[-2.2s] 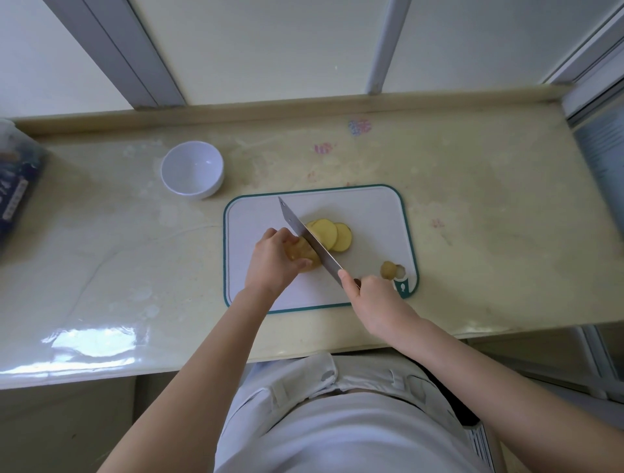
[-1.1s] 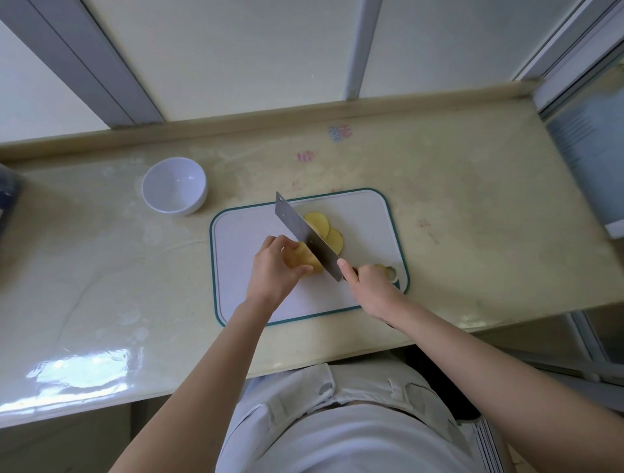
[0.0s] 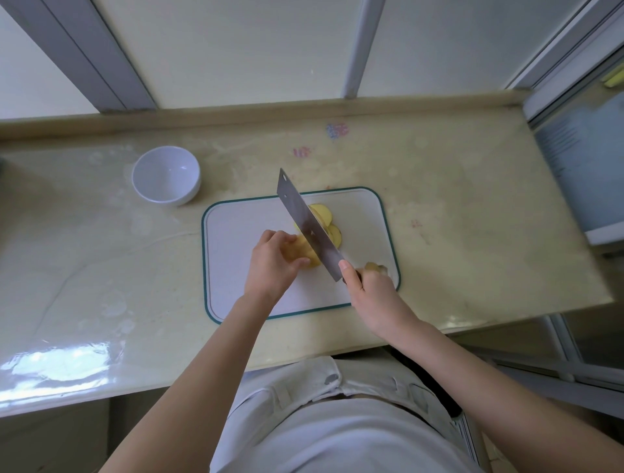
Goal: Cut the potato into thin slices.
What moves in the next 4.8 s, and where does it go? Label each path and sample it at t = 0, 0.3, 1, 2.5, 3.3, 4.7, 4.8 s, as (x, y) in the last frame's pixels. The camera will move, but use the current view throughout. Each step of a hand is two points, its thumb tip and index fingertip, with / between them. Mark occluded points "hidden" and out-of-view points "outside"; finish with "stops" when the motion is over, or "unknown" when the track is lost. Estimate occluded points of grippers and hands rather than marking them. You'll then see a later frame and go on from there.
steel kitchen cleaver: (311, 226) (311, 228) (296, 216) (308, 236) stops
left hand: (306, 257)/(293, 236) (306, 256)/(294, 236) (306, 256)/(292, 238) (306, 259)/(293, 240) (307, 267)/(291, 248) (308, 275)/(280, 242) (307, 271)/(279, 246)
right hand: (342, 259)/(352, 299) (341, 258)/(353, 297) (323, 241)/(343, 280) (333, 263)/(350, 298) (335, 260)/(350, 294) (332, 257)/(349, 290) (335, 256)/(353, 290)

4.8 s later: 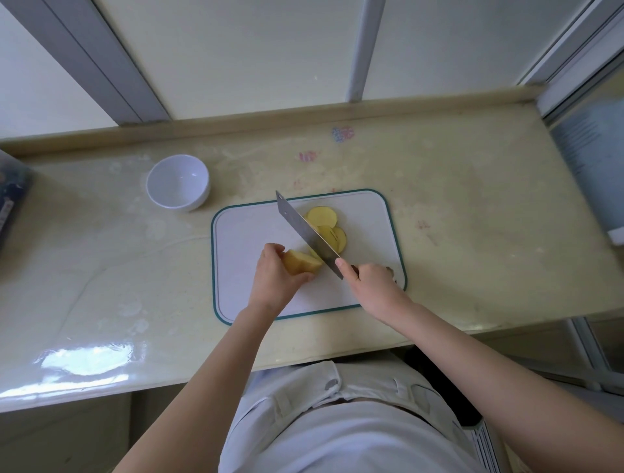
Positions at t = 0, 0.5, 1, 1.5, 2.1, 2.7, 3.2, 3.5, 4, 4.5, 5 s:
steel kitchen cleaver: (309, 235) (303, 230) (305, 229) (294, 221) (304, 237) (302, 238) (299, 238) (299, 239) (303, 235) (305, 233) (306, 225)
left hand: (311, 273)/(284, 248) (310, 261)/(293, 240) (310, 260)/(291, 240) (313, 264)/(295, 244) (310, 265)/(291, 247) (309, 265)/(290, 248) (310, 267)/(291, 249) (309, 267)/(290, 248) (312, 273)/(296, 250) (311, 273)/(293, 251) (310, 265)/(292, 244)
right hand: (338, 258)/(357, 292) (338, 260)/(359, 295) (336, 253)/(358, 290) (324, 240)/(344, 276) (335, 257)/(346, 292) (330, 260)/(344, 292) (324, 264)/(340, 297) (326, 269)/(343, 300) (333, 259)/(349, 292) (331, 256)/(347, 288) (337, 255)/(356, 293)

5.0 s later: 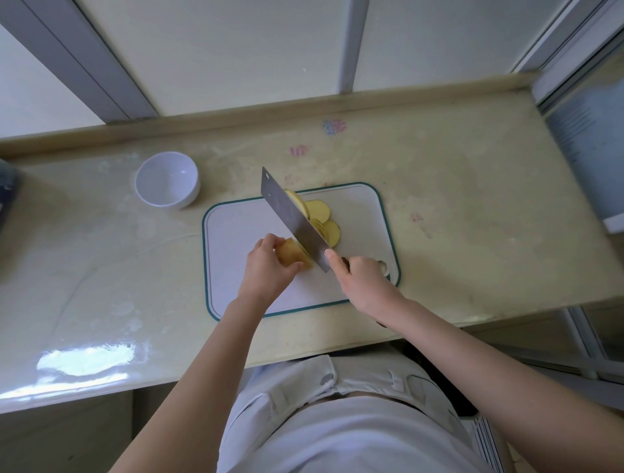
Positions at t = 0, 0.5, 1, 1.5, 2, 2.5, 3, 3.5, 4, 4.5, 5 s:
steel kitchen cleaver: (295, 220) (297, 223) (297, 225) (279, 211) (297, 233) (284, 229) (291, 240) (284, 236) (295, 247) (294, 243) (295, 232)
right hand: (327, 250)/(347, 287) (329, 253)/(350, 292) (326, 254)/(344, 292) (308, 234)/(315, 254) (325, 255)/(346, 289) (309, 254)/(330, 286) (320, 271)/(342, 302) (307, 262)/(326, 293) (324, 278)/(343, 308) (324, 274)/(342, 303) (324, 256)/(339, 290)

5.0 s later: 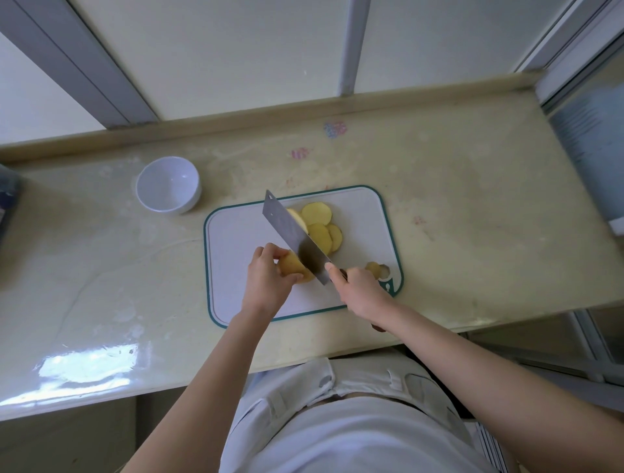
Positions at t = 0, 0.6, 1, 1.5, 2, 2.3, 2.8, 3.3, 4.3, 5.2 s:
steel kitchen cleaver: (296, 237) (297, 228) (301, 231) (303, 233) (301, 233) (300, 225) (295, 222) (294, 233) (296, 242) (291, 236)
left hand: (300, 272)/(286, 252) (300, 260)/(286, 246) (298, 258)/(288, 246) (298, 258)/(287, 244) (299, 260)/(286, 243) (300, 261)/(289, 244) (301, 262)/(289, 245) stops
right hand: (326, 261)/(342, 295) (328, 261)/(350, 295) (332, 264)/(350, 300) (334, 266)/(350, 303) (331, 261)/(349, 301) (328, 251)/(346, 293) (323, 245)/(334, 283) (321, 258)/(334, 292) (320, 269)/(339, 304) (319, 258)/(337, 289)

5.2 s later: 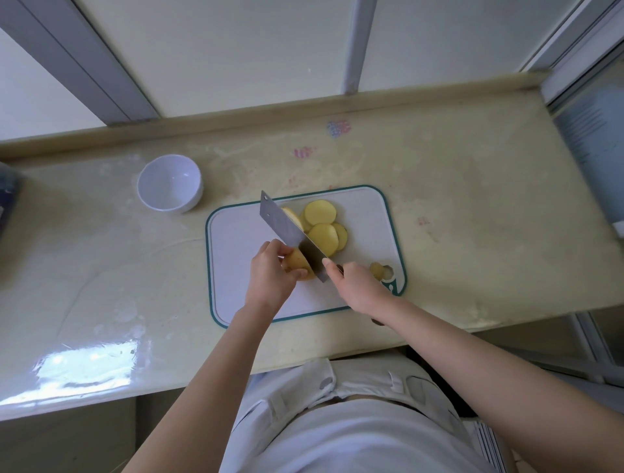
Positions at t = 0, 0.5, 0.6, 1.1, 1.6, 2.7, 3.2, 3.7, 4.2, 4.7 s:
steel kitchen cleaver: (294, 236) (303, 214) (303, 217) (302, 226) (308, 236) (310, 243) (290, 231) (307, 252) (292, 244) (295, 242)
right hand: (323, 258)/(340, 290) (331, 245)/(344, 285) (331, 248)/(346, 288) (331, 257)/(351, 295) (337, 266)/(354, 306) (336, 263)/(357, 300) (316, 253)/(325, 281) (333, 277)/(351, 311) (319, 273)/(336, 307) (323, 266)/(338, 301)

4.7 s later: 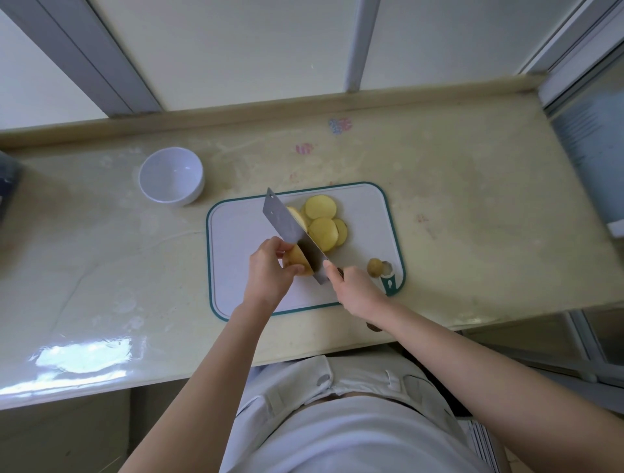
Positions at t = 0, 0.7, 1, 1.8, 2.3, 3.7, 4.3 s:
steel kitchen cleaver: (295, 236) (299, 216) (300, 220) (301, 226) (290, 215) (299, 237) (286, 240)
right hand: (323, 260)/(338, 295) (332, 246)/(347, 284) (334, 250)/(348, 289) (333, 254)/(346, 295) (320, 239)/(338, 279) (325, 264)/(341, 295) (312, 268)/(328, 300)

